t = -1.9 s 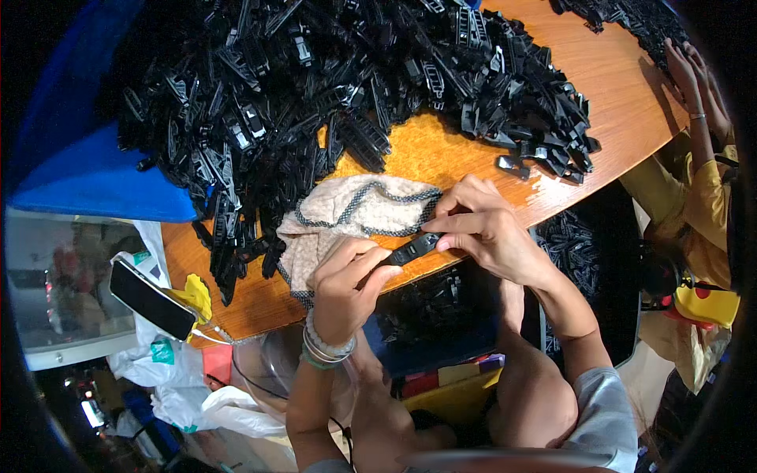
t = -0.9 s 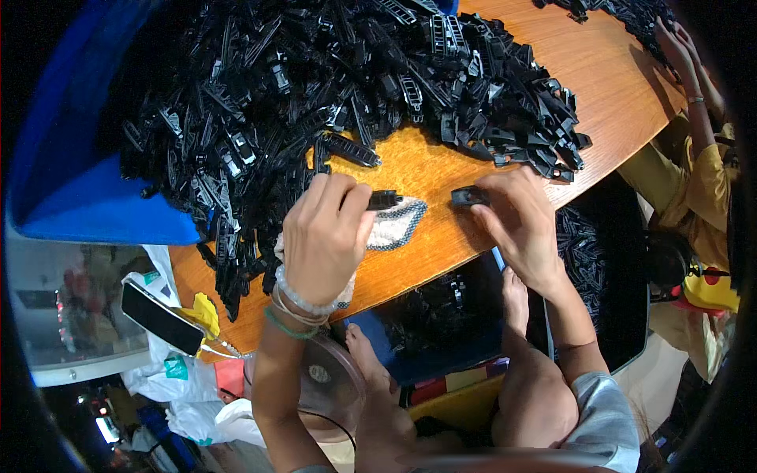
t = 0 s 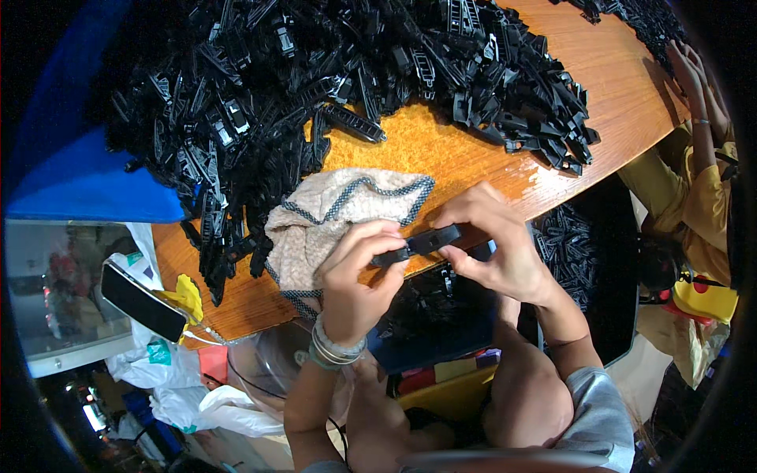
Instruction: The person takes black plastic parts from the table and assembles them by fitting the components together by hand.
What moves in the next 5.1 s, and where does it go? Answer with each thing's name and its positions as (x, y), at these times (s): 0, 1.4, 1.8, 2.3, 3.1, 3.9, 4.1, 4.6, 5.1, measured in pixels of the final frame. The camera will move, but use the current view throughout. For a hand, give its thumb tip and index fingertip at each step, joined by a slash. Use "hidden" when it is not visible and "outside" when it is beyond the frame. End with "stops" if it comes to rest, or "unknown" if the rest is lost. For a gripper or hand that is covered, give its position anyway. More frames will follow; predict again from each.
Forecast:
long black plastic clip base: (354, 123) (341, 257) (283, 367) (293, 359) (288, 366) (404, 249) (412, 246) (414, 278) hidden
short black plastic clip lever: hidden hidden hidden hidden hidden (438, 244) (444, 239) (426, 276) hidden
left hand: (396, 259)/(397, 241) (331, 262)/(325, 241) (288, 369)/(280, 366) (295, 367)/(290, 368) (296, 374)/(288, 365) (390, 261)/(387, 241) (392, 260)/(389, 241) (409, 267)/(391, 232) (359, 135)/(340, 112)
right hand: (448, 248)/(441, 221) (559, 170)/(558, 146) (565, 159)/(559, 140) (569, 156)/(561, 136) (563, 185)/(559, 160) (445, 252)/(441, 230) (450, 252)/(445, 228) (432, 291)/(426, 260) (514, 187)/(506, 167)

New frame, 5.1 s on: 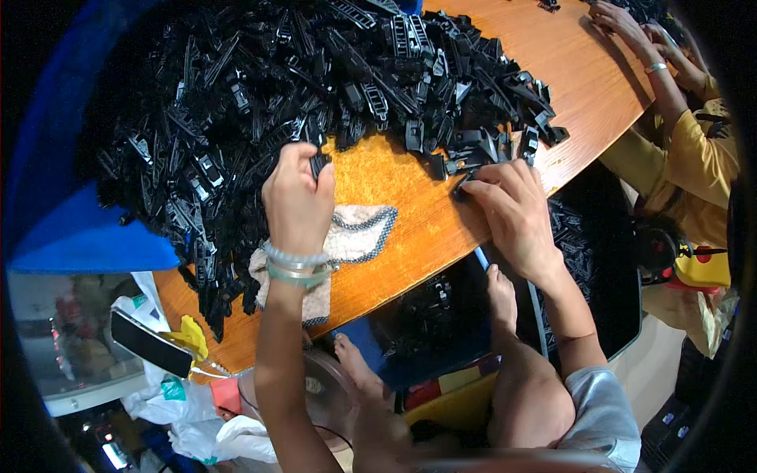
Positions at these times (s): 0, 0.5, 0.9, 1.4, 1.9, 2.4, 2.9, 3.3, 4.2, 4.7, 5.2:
long black plastic clip base: (317, 160) (378, 246) (356, 242) (402, 269) (405, 306) hidden hidden hidden hidden hidden hidden
short black plastic clip lever: (465, 187) (431, 227) (447, 226) (431, 260) (417, 304) hidden hidden hidden hidden hidden hidden
long black plastic clip base: hidden hidden hidden hidden hidden (368, 101) (403, 202) (396, 257) (301, 403) (329, 364) (382, 277)
short black plastic clip lever: hidden hidden hidden hidden hidden (437, 160) (439, 214) (436, 219) (431, 229) (434, 221) (416, 266)
left hand: (331, 169)/(310, 150) (374, 274)/(364, 262) (332, 254)/(337, 234) (381, 283)/(378, 266) (396, 288)/(380, 256) (365, 116)/(375, 95) (395, 249)/(398, 227) (414, 308)/(409, 288) (301, 404)/(296, 403) (319, 377)/(307, 366) (365, 290)/(362, 277)
right hand: (488, 199)/(476, 182) (433, 238)/(424, 213) (457, 238)/(456, 209) (444, 273)/(434, 246) (422, 311)/(413, 287) (443, 198)/(436, 162) (441, 228)/(433, 197) (430, 259)/(410, 237) (448, 232)/(428, 212) (444, 231)/(427, 205) (430, 275)/(416, 251)

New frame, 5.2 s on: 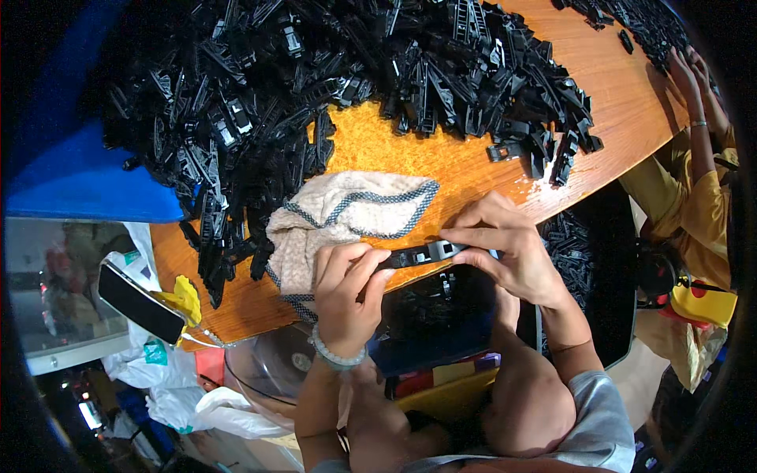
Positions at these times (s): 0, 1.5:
long black plastic clip base: (406, 257) (419, 291)
short black plastic clip lever: (442, 250) (452, 288)
left hand: (384, 268)/(383, 254) (391, 298)/(399, 287)
right hand: (456, 260)/(446, 233) (432, 311)/(422, 273)

